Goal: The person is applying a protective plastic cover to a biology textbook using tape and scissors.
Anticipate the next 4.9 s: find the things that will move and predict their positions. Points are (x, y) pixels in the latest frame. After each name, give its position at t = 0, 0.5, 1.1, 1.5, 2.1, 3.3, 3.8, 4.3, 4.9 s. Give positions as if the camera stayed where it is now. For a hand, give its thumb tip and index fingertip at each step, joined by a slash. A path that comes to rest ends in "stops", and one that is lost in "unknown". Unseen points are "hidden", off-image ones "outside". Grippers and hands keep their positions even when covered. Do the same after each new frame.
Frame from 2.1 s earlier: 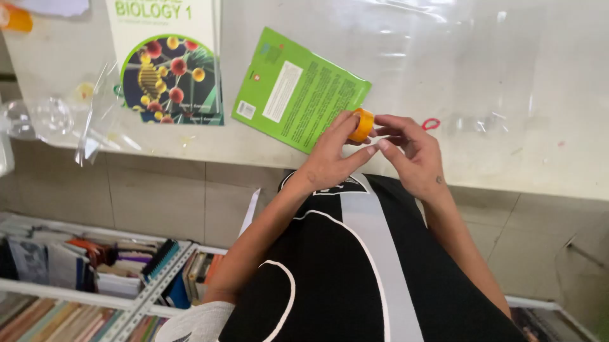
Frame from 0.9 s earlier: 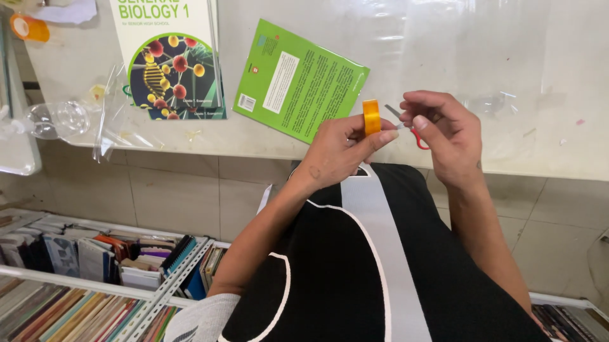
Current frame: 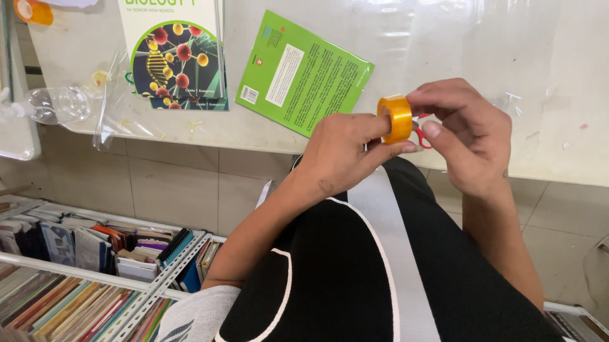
orange tape roll: (395, 120) (396, 122) (397, 128) (399, 130) (397, 134) (400, 156) (401, 156) (401, 156) (396, 142)
left hand: (410, 150)/(386, 142) (378, 136)/(389, 124) (376, 142)/(387, 133) (375, 142)/(390, 130) (374, 143)/(390, 133) (377, 169)/(386, 162) (378, 173)/(387, 163) (378, 170)/(389, 162) (375, 147)/(381, 145)
right hand: (429, 125)/(421, 100) (422, 147)/(411, 126) (433, 137)/(409, 133) (433, 135)/(419, 122) (423, 137)/(431, 123) (419, 158)/(426, 150) (416, 169)/(425, 150) (427, 152)/(431, 140) (426, 158)/(409, 145)

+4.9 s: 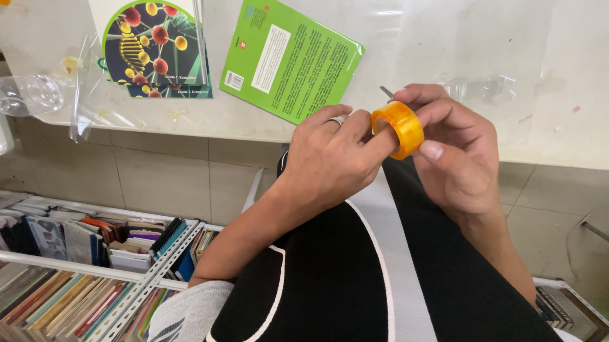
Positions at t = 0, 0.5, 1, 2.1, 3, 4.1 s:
left hand: (374, 135)/(381, 133) (373, 136)/(382, 135) (370, 167)/(395, 142) (389, 159)/(396, 128) (395, 160)/(399, 122) (387, 155)/(393, 131)
right hand: (430, 147)/(412, 133) (430, 144)/(412, 138) (396, 160)/(405, 138) (394, 153)/(412, 140) (393, 155)/(416, 140) (384, 150)/(408, 138)

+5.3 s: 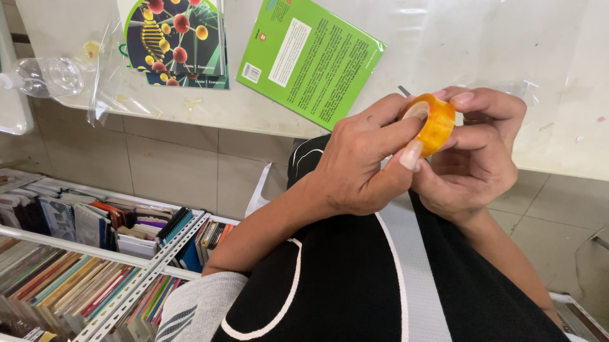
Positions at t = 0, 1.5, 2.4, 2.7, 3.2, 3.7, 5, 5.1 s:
orange tape roll: (429, 125) (429, 117) (431, 118) (428, 117) (425, 113) (424, 115) (414, 111) (412, 113)
left hand: (413, 151)/(423, 121) (421, 151)/(428, 122) (425, 153)/(429, 109) (423, 150)/(431, 106) (420, 144)/(429, 113) (419, 146)/(429, 107) (427, 153)/(409, 127) (425, 153)/(410, 126)
right hand: (406, 151)/(433, 136) (408, 141)/(439, 135) (414, 146)/(438, 131) (408, 140)/(434, 127) (403, 137)/(431, 128) (405, 137)/(431, 128) (437, 123)/(453, 116) (437, 125)/(452, 121)

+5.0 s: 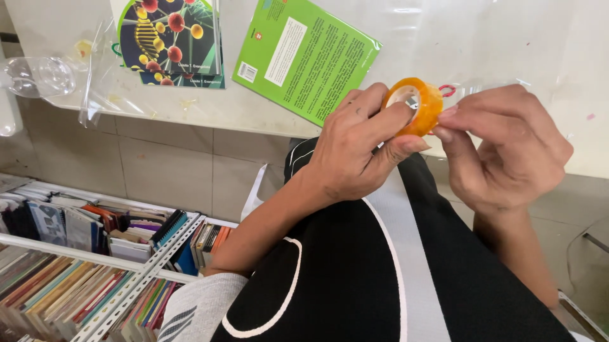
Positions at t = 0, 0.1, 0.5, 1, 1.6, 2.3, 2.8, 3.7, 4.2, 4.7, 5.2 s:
orange tape roll: (413, 107) (411, 110) (410, 114) (411, 119) (408, 115) (378, 75) (361, 90) (343, 95) (362, 128) (320, 99) (308, 74)
red-handled scissors: (444, 92) (444, 92) (444, 92) (444, 92) (444, 92) (444, 92) (444, 92) (452, 128) (410, 183) (394, 121) (389, 104)
left hand: (427, 148)/(408, 123) (425, 148)/(409, 123) (422, 148)/(406, 127) (420, 151)/(401, 136) (436, 150)/(405, 123) (422, 138)/(407, 46) (387, 168)/(388, 68) (365, 176)/(374, 65) (351, 219)/(389, 123) (340, 177)/(345, 70) (343, 124)/(312, 74)
right hand: (435, 120)/(452, 112) (436, 121)/(451, 116) (441, 111)/(449, 110) (429, 128)/(444, 118) (444, 129)/(458, 130) (441, 145)/(442, 141) (409, 136)/(416, 110) (436, 151)/(441, 117) (463, 217)/(418, 184) (409, 139)/(414, 111) (406, 120)/(401, 105)

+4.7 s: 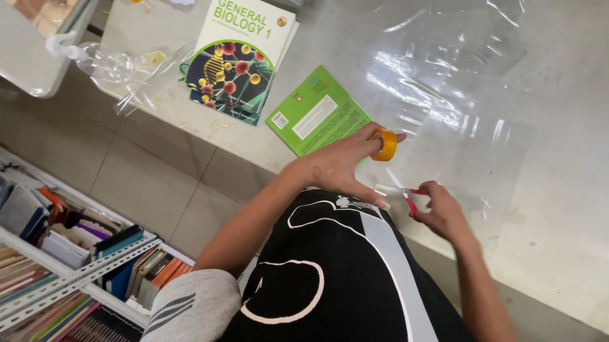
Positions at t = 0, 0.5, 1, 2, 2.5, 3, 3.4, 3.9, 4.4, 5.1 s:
orange tape roll: (383, 145) (363, 130) (364, 125) (310, 76) (313, 72) (281, 69) (223, 111) (202, 150) stops
red-handled scissors: (405, 192) (398, 181) stops
green plastic-covered textbook: (320, 119) (320, 119) (320, 119) (327, 128) (329, 129) (333, 131) (310, 145) (301, 151) (294, 148) (294, 145)
left hand: (382, 207)/(406, 133) (380, 175)/(363, 133) (381, 166)/(368, 126) (327, 91)/(312, 78) (329, 88)/(315, 76) (319, 80)/(290, 75) (254, 126)/(235, 109) (233, 153)/(212, 145) stops
right hand: (412, 211)/(420, 190) (409, 198)/(407, 185) (394, 165)/(386, 161) (429, 171)/(427, 160) (436, 190)/(431, 179) (448, 181)/(445, 174) (357, 145)/(353, 142) (261, 128)/(263, 131) (238, 138)/(235, 135) (233, 139)/(236, 136)

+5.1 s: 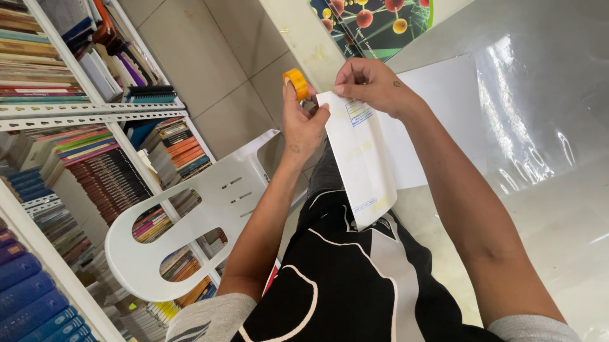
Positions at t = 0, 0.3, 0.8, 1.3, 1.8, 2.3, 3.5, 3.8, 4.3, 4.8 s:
orange tape roll: (296, 85) (295, 84) (297, 84) (297, 86) (296, 85) (299, 83) (314, 80) (316, 84) (377, 58) (404, 108)
green plastic-covered textbook: (390, 136) (390, 135) (393, 136) (393, 137) (393, 137) (398, 133) (399, 138) (401, 139) (452, 132) (438, 123)
left hand: (327, 106)/(310, 81) (327, 106)/(308, 79) (328, 108)/(309, 79) (327, 109)/(310, 82) (329, 109)/(310, 82) (332, 107)/(315, 85) (344, 109)/(331, 81) (344, 114)/(333, 87) (400, 100)/(390, 55) (399, 133)/(406, 108)
right hand: (336, 90)/(342, 89) (340, 85)/(343, 83) (342, 89)/(350, 83) (344, 88)/(349, 88) (354, 89)/(361, 88) (379, 121)/(360, 93) (359, 90)/(358, 94) (361, 92)/(358, 97) (566, 114)/(544, 93) (424, 96)/(462, 58)

